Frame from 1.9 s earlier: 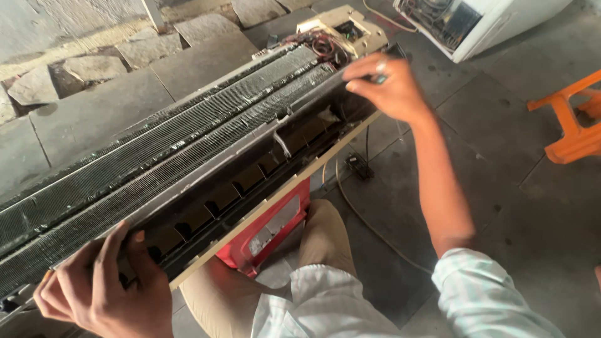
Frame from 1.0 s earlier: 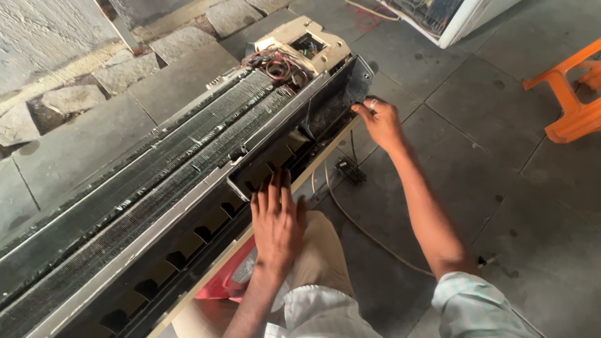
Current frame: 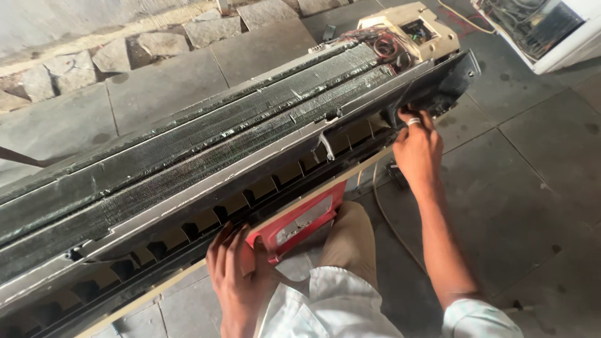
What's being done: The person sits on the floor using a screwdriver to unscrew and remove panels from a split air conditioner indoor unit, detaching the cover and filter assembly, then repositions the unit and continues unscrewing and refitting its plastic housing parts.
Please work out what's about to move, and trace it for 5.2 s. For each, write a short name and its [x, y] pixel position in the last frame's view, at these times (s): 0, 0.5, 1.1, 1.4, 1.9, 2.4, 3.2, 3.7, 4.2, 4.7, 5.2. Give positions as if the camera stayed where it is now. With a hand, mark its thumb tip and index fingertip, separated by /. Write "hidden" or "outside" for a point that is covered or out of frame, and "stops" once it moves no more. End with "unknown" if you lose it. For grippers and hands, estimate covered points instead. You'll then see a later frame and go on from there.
left hand: [258, 241]/[244, 225] [252, 234]/[240, 220] [246, 234]/[240, 222] [252, 232]/[243, 219] [245, 236]/[225, 216] [244, 238]/[221, 216] [247, 246]/[226, 224] [269, 321]/[240, 281] outside unknown
right hand: [409, 129]/[402, 112] [418, 135]/[403, 115] [411, 134]/[402, 124] [414, 141]/[397, 125] [355, 175]/[363, 160] [350, 169]/[363, 158] [373, 182]/[359, 161] [332, 246]/[310, 240] outside outside unknown

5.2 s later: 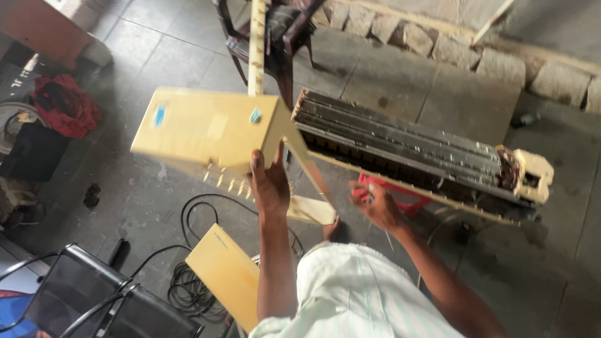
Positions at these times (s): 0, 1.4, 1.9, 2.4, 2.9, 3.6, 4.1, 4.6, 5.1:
cream plastic air conditioner housing: [239, 150] [497, 181] [430, 201] [375, 187] [373, 175] [378, 173] [378, 172] [375, 168] [382, 162]
green-handled screwdriver: [384, 228] hidden [487, 310] [469, 305] [456, 275] [461, 246] [478, 239] [480, 234] [474, 233]
left hand: [254, 156]/[263, 144] [359, 171]/[374, 187] [351, 169]/[355, 180] [357, 178]/[347, 199] [374, 155]/[364, 175] [394, 140]/[386, 159] [405, 138]/[396, 158] [407, 130]/[398, 149] [414, 119]/[402, 135]
right hand: [350, 199]/[353, 185] [489, 226]/[478, 233] [510, 274]/[509, 274] [496, 265]/[490, 269] [484, 239]/[483, 251] [495, 217]/[494, 229] [499, 204]/[497, 214] [494, 198]/[494, 209] [501, 197]/[494, 206]

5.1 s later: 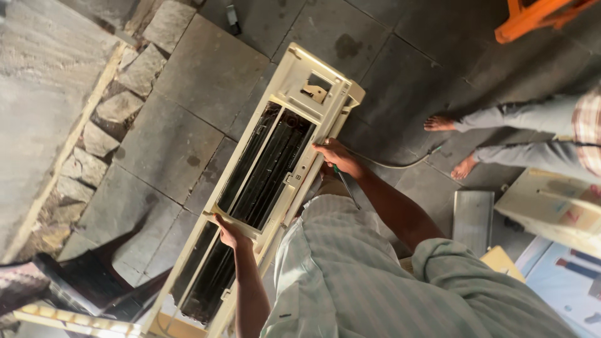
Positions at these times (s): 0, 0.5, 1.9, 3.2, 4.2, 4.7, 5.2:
cream plastic air conditioner housing: [254, 192] [255, 187] [281, 171] [279, 139] [270, 128] [257, 167] [252, 171]
green-handled screwdriver: [341, 177] [338, 177] [336, 168] [308, 87] [308, 95] [319, 91] [318, 85]
black-framed display board with cable: hidden hidden hidden hidden [380, 38] [332, 57] [352, 88]
left hand: [211, 210]/[229, 212] [314, 177]/[278, 157] [333, 180]/[325, 182] [301, 103]/[306, 103] [312, 113]/[322, 119] [324, 110]/[330, 121] [323, 102]/[328, 114]
right hand: [308, 141]/[316, 146] [307, 139]/[314, 146] [329, 93]/[330, 96] [337, 114]/[338, 119] [352, 126]/[346, 123] [348, 125]/[338, 110] [352, 74]/[343, 90]

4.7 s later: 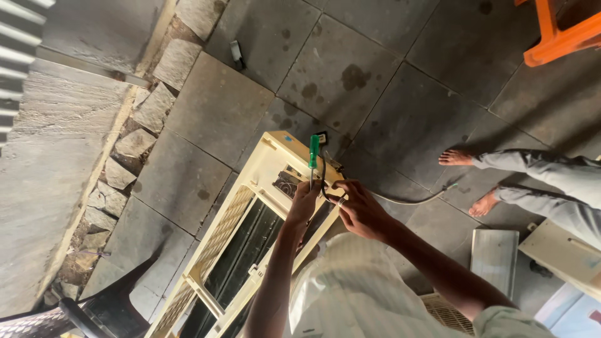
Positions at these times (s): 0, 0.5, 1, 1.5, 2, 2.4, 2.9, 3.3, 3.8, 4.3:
cream plastic air conditioner housing: [249, 244] [243, 250] [240, 256] [233, 257] [237, 262] [242, 264] [238, 268] [227, 278] [205, 306] [208, 297]
green-handled screwdriver: [314, 158] [311, 155] [316, 156] [319, 159] [298, 153] [263, 191] [241, 210] [241, 207] [247, 209] [231, 202]
black-framed display board with cable: [322, 138] [349, 157] [323, 129] [361, 10] [386, 58] [360, 132] [352, 166] [326, 182] [278, 205] [266, 211]
left hand: [319, 180]/[327, 189] [317, 174]/[323, 184] [319, 180]/[324, 192] [322, 183]/[327, 187] [312, 182]/[317, 180] [285, 229]/[292, 228] [270, 244]/[275, 239] [270, 238]/[276, 234] [270, 239]/[271, 234] [268, 222]/[263, 226]
right hand: [339, 210]/[328, 197] [348, 144]/[339, 156] [327, 99]/[312, 108] [351, 37]/[350, 49] [431, 73]/[452, 71] [368, 151]/[376, 153] [365, 174]/[365, 172] [325, 198]/[315, 194] [339, 195]/[316, 198] [340, 221]/[309, 199]

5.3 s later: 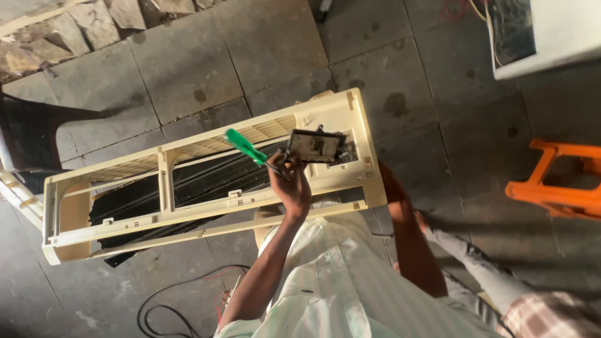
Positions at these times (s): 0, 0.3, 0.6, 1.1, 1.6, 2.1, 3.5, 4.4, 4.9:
cream plastic air conditioner housing: [221, 178] [225, 188] [226, 172] [227, 174] [216, 189] [209, 179] [230, 177] [226, 169] [225, 171]
green-handled screwdriver: [250, 150] [209, 153] [92, 201] [49, 277] [207, 109] [143, 160] [124, 238] [159, 203] [157, 167]
black-framed display board with cable: [316, 146] [303, 141] [237, 175] [191, 217] [340, 124] [284, 165] [182, 267] [188, 208] hidden
left hand: [296, 158]/[286, 154] [276, 158]/[265, 155] [197, 202]/[181, 203] [148, 239]/[144, 250] [284, 137]/[274, 150] [234, 173]/[226, 191] [163, 253]/[170, 256] [196, 200]/[196, 205] [181, 171]/[176, 179]
right hand: [372, 173]/[365, 163] [369, 166]/[362, 154] [369, 161]/[360, 157] [371, 157]/[363, 158] [370, 154]/[363, 155] [368, 164]/[356, 164] [364, 162]/[363, 155] [352, 141]/[354, 138] [353, 140]/[353, 140]

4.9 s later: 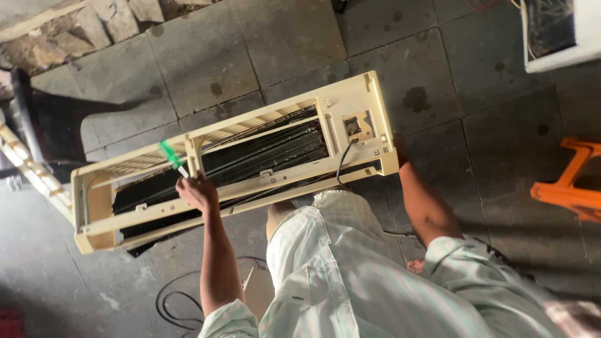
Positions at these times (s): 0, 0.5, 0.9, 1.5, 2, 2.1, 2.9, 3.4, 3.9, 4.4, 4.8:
cream plastic air conditioner housing: [239, 164] [224, 174] [230, 181] [231, 176] [221, 180] [217, 180] [224, 181] [231, 178] [232, 179] [239, 179] [237, 177]
green-handled screwdriver: [174, 160] [184, 174] [196, 189] [202, 182] [194, 185] [195, 188] [210, 185] [197, 187] [195, 210] [227, 200] [251, 174]
left hand: [197, 163]/[192, 171] [218, 180]/[207, 188] [227, 190]/[219, 192] [232, 186]/[223, 188] [229, 191]/[224, 194] [228, 191]/[224, 193] [237, 199]/[235, 199] [228, 187]/[222, 202] [228, 205]/[226, 224] [247, 197]/[264, 202] [279, 169]/[287, 166]
right hand: [371, 135]/[371, 135] [385, 125]/[392, 134] [381, 121]/[399, 119] [375, 119]/[399, 113] [386, 117]/[397, 116] [382, 119]/[397, 112] [340, 140]/[367, 120] [341, 131]/[349, 131] [379, 130]/[369, 135] [383, 127]/[376, 125] [372, 135]/[369, 137]

